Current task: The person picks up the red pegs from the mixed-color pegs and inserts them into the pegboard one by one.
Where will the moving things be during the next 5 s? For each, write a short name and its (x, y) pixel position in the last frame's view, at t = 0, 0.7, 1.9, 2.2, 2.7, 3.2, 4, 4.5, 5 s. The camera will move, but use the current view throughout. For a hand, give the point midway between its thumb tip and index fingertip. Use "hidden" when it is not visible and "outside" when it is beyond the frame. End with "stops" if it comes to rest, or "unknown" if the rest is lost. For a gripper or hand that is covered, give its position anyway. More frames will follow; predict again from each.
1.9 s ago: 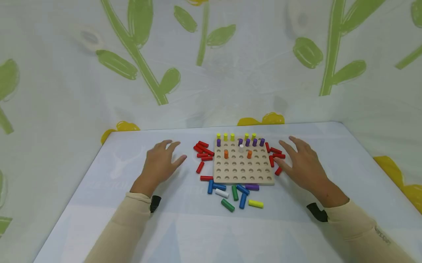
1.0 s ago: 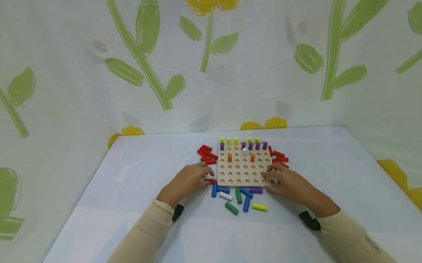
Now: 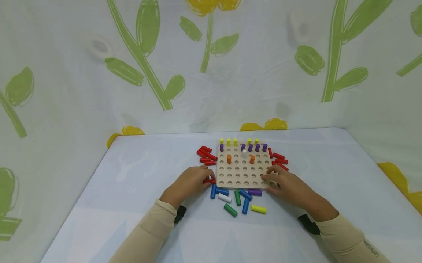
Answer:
red peg: (210, 181) (212, 173) (220, 169) stops
left hand: (212, 184) (215, 176) (222, 172) (222, 173) (222, 174) (222, 173) (207, 167) (205, 171) (207, 172)

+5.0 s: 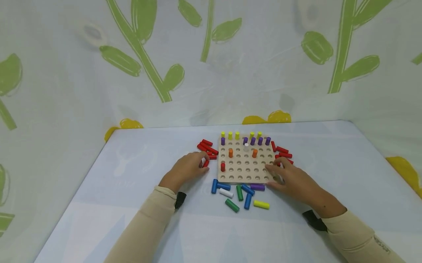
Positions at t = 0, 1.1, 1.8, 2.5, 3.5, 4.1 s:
red peg: (206, 164) (212, 160) (216, 163) (220, 170) (222, 172) (223, 173)
left hand: (207, 167) (214, 163) (218, 167) (221, 174) (222, 176) (222, 177)

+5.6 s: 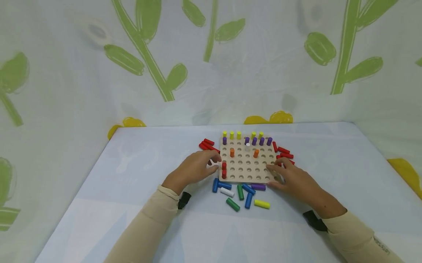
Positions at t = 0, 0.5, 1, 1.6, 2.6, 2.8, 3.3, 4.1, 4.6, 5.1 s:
red peg: hidden (214, 156) (214, 156) (215, 159) (214, 154) (219, 154) (228, 154) (232, 158) (232, 162) (232, 164)
left hand: (218, 166) (213, 162) (213, 158) (215, 160) (217, 158) (221, 157) (229, 156) (233, 161) (233, 165) (232, 166)

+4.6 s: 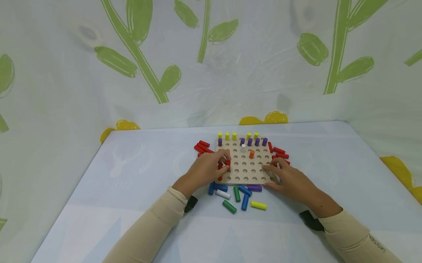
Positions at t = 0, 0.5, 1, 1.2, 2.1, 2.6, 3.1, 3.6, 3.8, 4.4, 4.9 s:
left hand: (228, 166) (228, 167) (228, 168) (228, 169) (228, 169) (229, 169) (223, 161) (215, 155) (212, 155) (207, 157) (206, 159)

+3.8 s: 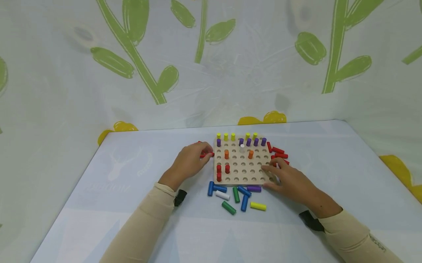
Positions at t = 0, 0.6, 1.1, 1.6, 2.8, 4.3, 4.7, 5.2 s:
red peg: (203, 156) (203, 156) (203, 156) (204, 158) (205, 160) (213, 157) (220, 157) (225, 165)
left hand: (210, 155) (206, 158) (205, 160) (205, 161) (206, 163) (216, 159) (223, 160) (227, 169)

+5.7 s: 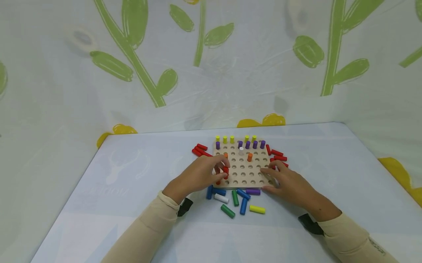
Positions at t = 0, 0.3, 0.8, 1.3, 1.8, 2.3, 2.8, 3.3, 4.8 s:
red peg: (225, 170) (225, 171) (225, 175) (226, 177) stops
left hand: (226, 174) (227, 176) (228, 180) (228, 182) (228, 183) (228, 183) (229, 182) (229, 180) (200, 154)

